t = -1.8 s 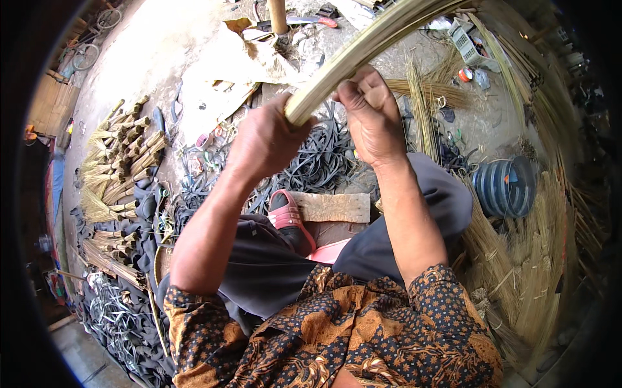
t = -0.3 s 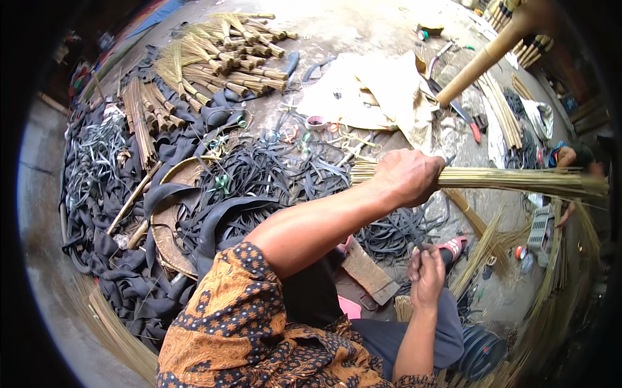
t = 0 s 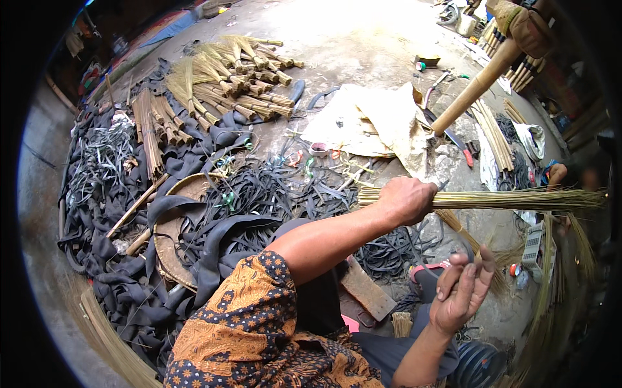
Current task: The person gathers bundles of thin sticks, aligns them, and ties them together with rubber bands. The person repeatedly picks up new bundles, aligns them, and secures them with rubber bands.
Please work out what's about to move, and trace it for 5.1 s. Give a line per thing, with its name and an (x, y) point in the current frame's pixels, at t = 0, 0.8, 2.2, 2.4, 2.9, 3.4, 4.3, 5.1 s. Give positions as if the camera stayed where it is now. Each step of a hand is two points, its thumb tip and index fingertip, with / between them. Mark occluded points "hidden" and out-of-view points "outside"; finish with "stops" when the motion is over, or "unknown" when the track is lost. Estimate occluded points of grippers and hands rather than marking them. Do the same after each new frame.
bundle of thin sticks: (471, 200) (480, 211) (488, 251) (481, 236) (494, 221) (488, 257) (478, 232) (479, 255)
black rubber strip: (466, 248) (450, 225) (435, 239) (436, 237) (435, 242) (434, 264) (429, 242) (430, 253)
left hand: (427, 202)/(422, 197) (435, 218)/(429, 199) (421, 255)/(412, 251) (423, 242)/(423, 231) (434, 250)/(429, 239) (435, 285)/(426, 274) (425, 236)/(422, 226) (425, 269)/(414, 253)
right hand: (470, 265)/(478, 241) (447, 251)/(457, 234) (436, 233)/(432, 240) (440, 241)/(428, 249) (439, 284)/(435, 288) (448, 267)/(449, 254) (420, 269)/(413, 274) (447, 269)/(436, 271)

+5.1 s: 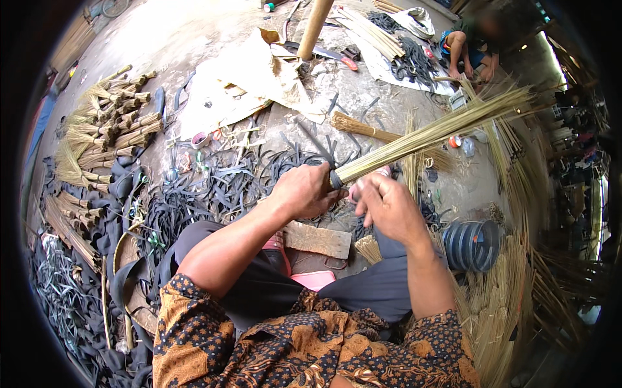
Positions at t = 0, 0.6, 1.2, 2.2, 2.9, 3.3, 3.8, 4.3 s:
bundle of thin sticks: (394, 151) (386, 147) (440, 194) (391, 170) (377, 108) (378, 113) (375, 106) (336, 109)
black rubber strip: (334, 178) (337, 177) (365, 219) (341, 188) (343, 152) (346, 155) (359, 155) (353, 201)
left hand: (341, 196)/(322, 186) (333, 182)/(316, 173) (379, 233)/(368, 233) (340, 199)/(336, 176) (349, 155)/(342, 153) (350, 161)/(342, 156) (366, 150)/(363, 135) (378, 140)/(369, 141)
right hand: (361, 185)/(355, 192) (349, 190)/(343, 201) (377, 204)/(374, 200) (350, 196)/(356, 199) (355, 171)/(365, 167) (362, 162)/(372, 159) (340, 207)/(343, 178) (318, 233)/(324, 231)

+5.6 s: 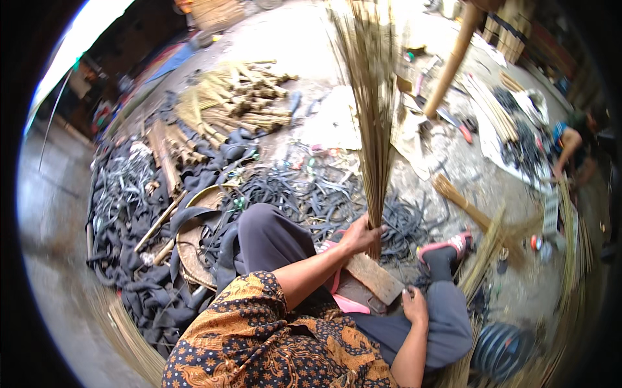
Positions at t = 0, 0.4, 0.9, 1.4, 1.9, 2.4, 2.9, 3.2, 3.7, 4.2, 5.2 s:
bundle of thin sticks: (375, 155) (218, 38) hidden hidden hidden hidden hidden hidden hidden hidden hidden
left hand: (384, 229)/(378, 222) (223, 79)/(226, 86) (307, 166)/(305, 170) (288, 160)/(285, 166) (395, 144)/(392, 143) (414, 177)/(406, 176) (406, 172)/(402, 175) (404, 177)/(400, 176) (404, 175)/(401, 178) (425, 183)/(414, 195) (554, 295)/(548, 292)
right hand: (403, 292)/(409, 288) (407, 288)/(413, 283) (500, 329)/(499, 327) (432, 297)/(452, 311) (480, 354)/(491, 355) unknown

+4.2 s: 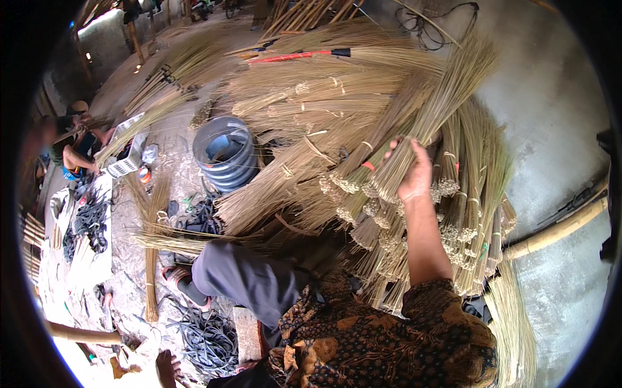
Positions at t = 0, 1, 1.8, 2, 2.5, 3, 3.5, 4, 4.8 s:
bundle of thin sticks: (428, 121) (122, 290) (98, 344) (88, 341) (115, 300) (152, 230) outside (178, 332) (206, 320)
left hand: (159, 345)/(173, 348) (101, 264)/(109, 259) (71, 327)/(76, 322) (90, 326)/(90, 310) (106, 290)/(117, 292) (202, 315)/(188, 309) outside (206, 328)/(211, 330) (234, 325)/(237, 322)
right hand: (410, 140)/(402, 138) (218, 326)/(206, 308) (192, 350)/(164, 326) (183, 350)/(159, 326) (161, 335)/(141, 313) (133, 254)/(133, 243) (248, 131)/(247, 138) (206, 320)/(216, 318) (225, 323)/(230, 321)

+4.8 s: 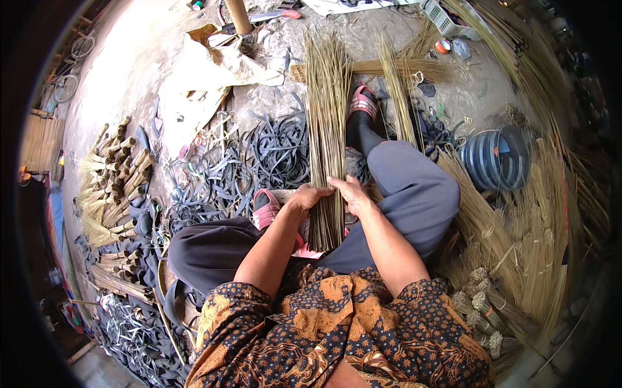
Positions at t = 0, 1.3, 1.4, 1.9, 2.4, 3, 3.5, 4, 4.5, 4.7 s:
bundle of thin sticks: (327, 150) (312, 128) (288, 109) (113, 155) (422, 113) (279, 125) (368, 97) (371, 98) (400, 62) (398, 55)
small bunch of thin sticks: hidden (470, 120) (432, 115) (410, 101) stops
left hand: (333, 189)/(333, 188) (326, 168)/(320, 177) (302, 158)/(295, 167) (144, 148)/(154, 149) (365, 208)/(359, 187) (312, 183)/(309, 169) (336, 194)/(330, 190) (352, 189)/(346, 176) (321, 172)/(313, 159) (306, 152)/(297, 141)
right hand: (331, 176)/(330, 178) (461, 148)/(465, 152) (427, 172)/(436, 175) (430, 176)/(445, 174) (398, 90)/(383, 85) (272, 175)/(271, 160) (338, 108)/(332, 86) (330, 126)/(321, 121) (328, 106)/(320, 107) (327, 94)/(307, 89)

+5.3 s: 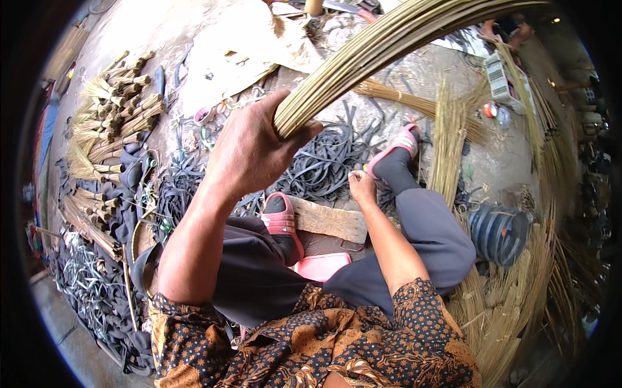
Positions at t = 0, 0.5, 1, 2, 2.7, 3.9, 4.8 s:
bundle of thin sticks: (355, 60) (345, 64) (375, 68) (428, 123) (445, 143) (452, 145) (428, 135)
black rubber strip: hidden hidden (321, 207) (351, 167) (360, 184) (364, 181) (349, 171)
left hand: (320, 130)/(298, 118) (300, 122)/(283, 107) (305, 121)/(292, 111) (341, 166)/(336, 149) (363, 192)/(352, 179) (357, 219)/(351, 204) (347, 174)/(341, 156)
right hand: (349, 172)/(349, 174) (320, 164)/(323, 161) (345, 194)/(341, 187) (372, 214)/(364, 217) (391, 195)/(393, 181) (391, 210)/(391, 209) (356, 177)/(350, 180)

